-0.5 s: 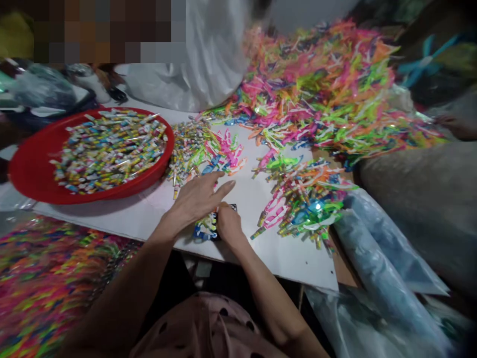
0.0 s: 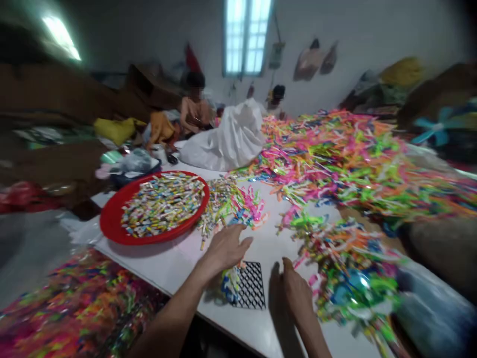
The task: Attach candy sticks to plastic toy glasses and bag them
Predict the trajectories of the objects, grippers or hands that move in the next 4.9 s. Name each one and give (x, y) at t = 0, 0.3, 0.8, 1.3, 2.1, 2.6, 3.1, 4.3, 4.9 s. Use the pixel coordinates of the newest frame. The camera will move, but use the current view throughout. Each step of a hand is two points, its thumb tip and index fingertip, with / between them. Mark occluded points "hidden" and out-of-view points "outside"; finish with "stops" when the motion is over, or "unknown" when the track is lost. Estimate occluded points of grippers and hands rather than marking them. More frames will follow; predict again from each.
pink toy glasses with candy stick: (301, 261) (291, 265) (288, 255) (268, 257) (258, 264) (258, 267) (239, 251) hidden hidden
green toy glasses with candy stick: hidden hidden hidden hidden (302, 216) (302, 216) (302, 216) (263, 264) (239, 266)
right hand: (283, 266)/(283, 260) (272, 266)/(271, 267) (273, 268)/(267, 269) (269, 276)/(272, 263) (247, 273)/(244, 269) (247, 278)/(244, 276) (280, 226)/(275, 222) (245, 277)/(241, 275) (280, 227)/(281, 222)

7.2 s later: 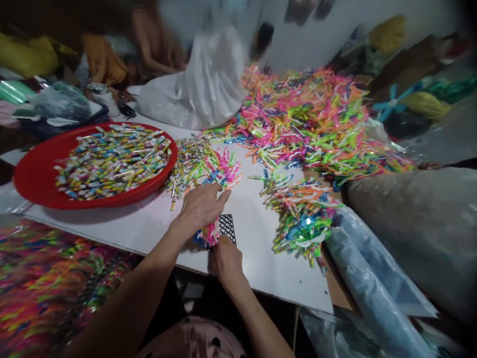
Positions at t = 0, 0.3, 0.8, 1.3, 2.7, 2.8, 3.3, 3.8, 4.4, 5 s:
blue toy glasses with candy stick: (266, 179) (266, 179) (245, 196) (262, 209) hidden hidden hidden hidden hidden hidden
green toy glasses with candy stick: hidden hidden (264, 185) (264, 185) (257, 196) (256, 220) hidden hidden hidden hidden
green toy glasses with candy stick: hidden hidden hidden hidden hidden hidden (271, 182) (272, 173) (263, 196) (290, 209)
yellow-green toy glasses with candy stick: hidden hidden hidden hidden hidden hidden hidden hidden (246, 191) (245, 208)
right hand: (219, 251)/(216, 248) (257, 192)/(256, 190) (255, 205)/(254, 207) (233, 218)/(233, 218) (234, 226)/(237, 219) (234, 226)/(235, 225) (222, 225)/(221, 221) (246, 189)/(243, 190) (252, 206)/(250, 205) (259, 212)/(259, 210)

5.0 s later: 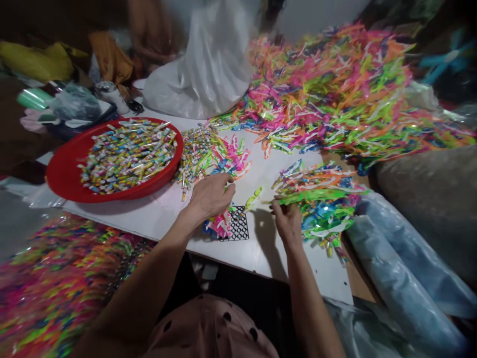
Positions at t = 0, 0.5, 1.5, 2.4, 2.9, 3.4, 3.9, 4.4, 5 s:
green toy glasses with candy stick: (300, 198) (235, 208) hidden hidden hidden hidden hidden hidden hidden
yellow-green toy glasses with candy stick: (253, 198) (253, 198) (259, 192) (227, 209) hidden hidden hidden hidden hidden
blue toy glasses with candy stick: (289, 172) (289, 172) (289, 172) (297, 163) (260, 196) (266, 232) (224, 222) hidden hidden
orange toy glasses with candy stick: hidden hidden hidden hidden hidden hidden hidden (285, 175) (259, 206)
right hand: (268, 202)/(269, 199) (235, 220)/(233, 218) (246, 220)/(247, 211) (276, 177)/(271, 177) (262, 216)/(262, 204) (240, 228)/(239, 227) (242, 226)/(235, 220) (262, 196)/(260, 197) (259, 221)/(260, 211)

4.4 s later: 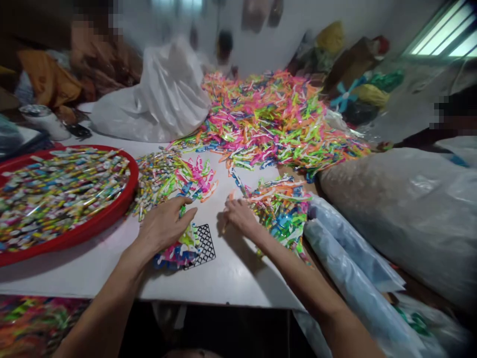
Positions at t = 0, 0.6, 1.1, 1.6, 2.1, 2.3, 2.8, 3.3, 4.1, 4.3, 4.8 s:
orange toy glasses with candy stick: (238, 200) (217, 234) (200, 265) (192, 262) (167, 256) (178, 256) (178, 256) hidden hidden hidden hidden
orange toy glasses with candy stick: hidden (232, 200) (232, 200) (232, 200) (232, 200) (231, 196) (223, 216) (238, 226) hidden hidden hidden
blue toy glasses with candy stick: (238, 182) (238, 182) (238, 182) (238, 182) (238, 182) (238, 182) (238, 182) (238, 182) (237, 179) (228, 175) (215, 235)
left hand: (194, 208)/(191, 204) (195, 208)/(193, 204) (194, 208)/(193, 205) (194, 207)/(191, 204) (191, 206)/(190, 202) (192, 208)/(192, 203) (198, 212)/(196, 208) (210, 208)/(204, 207) (199, 204)/(203, 201) (198, 204)/(203, 200) (204, 203)/(204, 202)
right hand: (230, 216)/(229, 218) (231, 243)/(231, 232) (215, 257)/(217, 260) (208, 259)/(211, 259) (200, 259)/(199, 259) (222, 208)/(219, 206) (232, 232)/(233, 228) (213, 230)/(211, 229) (235, 182)/(239, 179) (234, 197)/(234, 188) (208, 239)/(204, 237)

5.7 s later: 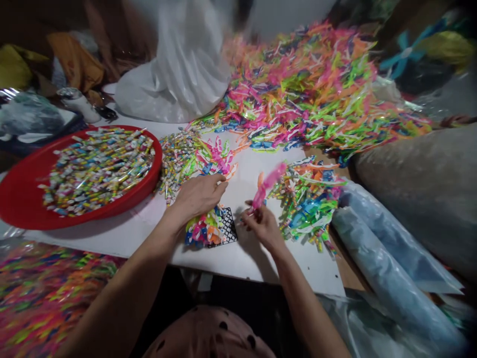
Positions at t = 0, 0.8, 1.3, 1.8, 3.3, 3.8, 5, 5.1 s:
orange toy glasses with candy stick: (260, 182) (262, 187) (263, 229) (229, 221) hidden hidden hidden hidden
green toy glasses with candy stick: hidden hidden hidden hidden (249, 233) (222, 227) hidden hidden
green toy glasses with candy stick: hidden hidden hidden hidden hidden (288, 172) (257, 214) (259, 224)
left hand: (225, 183)/(224, 182) (230, 187)/(223, 180) (227, 186)/(222, 182) (238, 197)/(229, 183) (233, 196)/(227, 184) (232, 202)/(231, 186) (230, 195)/(228, 185) (230, 195)/(228, 185)
right hand: (243, 216)/(244, 206) (263, 205)/(263, 198) (236, 232)/(230, 225) (227, 230)/(226, 226) (234, 234)/(228, 233) (272, 184)/(266, 178) (239, 235)/(240, 232) (236, 234)/(235, 233)

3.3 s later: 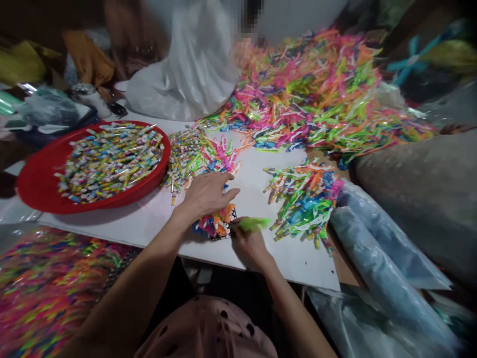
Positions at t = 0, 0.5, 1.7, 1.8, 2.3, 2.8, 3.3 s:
green toy glasses with candy stick: (252, 224) (226, 218) hidden hidden hidden hidden hidden
green toy glasses with candy stick: hidden (290, 171) (259, 209) (261, 218) (222, 221) stops
right hand: (237, 227)/(231, 226) (274, 182)/(269, 176) (241, 227)/(242, 225) (238, 227)/(237, 226) (232, 235)/(229, 231) (227, 231)/(230, 232) (248, 215)/(244, 214)

